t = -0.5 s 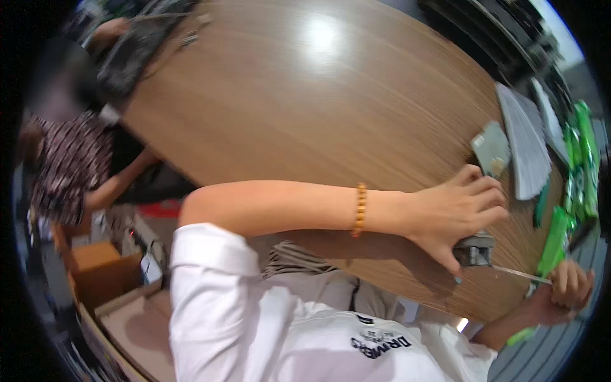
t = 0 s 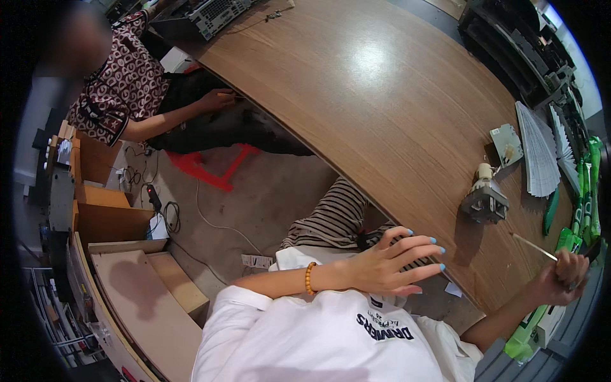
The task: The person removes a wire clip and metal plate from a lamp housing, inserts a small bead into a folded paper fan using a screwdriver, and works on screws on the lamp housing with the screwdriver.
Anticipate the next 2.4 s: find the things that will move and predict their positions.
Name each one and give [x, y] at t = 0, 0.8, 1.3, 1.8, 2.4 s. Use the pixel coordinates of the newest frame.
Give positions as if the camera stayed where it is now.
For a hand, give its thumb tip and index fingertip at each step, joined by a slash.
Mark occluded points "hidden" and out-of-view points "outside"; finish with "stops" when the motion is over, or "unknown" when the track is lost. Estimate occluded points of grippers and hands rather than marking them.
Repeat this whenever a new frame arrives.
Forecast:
gray lamp housing: [486, 202] [486, 202] [482, 204] [490, 209] [512, 217]
long screwdriver with orange handle: [544, 252] [541, 211] [546, 224] [549, 239] [551, 249]
left hand: [418, 291]/[439, 267] [433, 247]/[446, 238] [463, 225]/[496, 190] [517, 207]/[488, 187] [483, 243]/[529, 205]
right hand: [581, 280]/[574, 285] [569, 222]/[566, 220] [589, 234]/[579, 239] [589, 252]/[580, 257] [591, 268]/[580, 274]

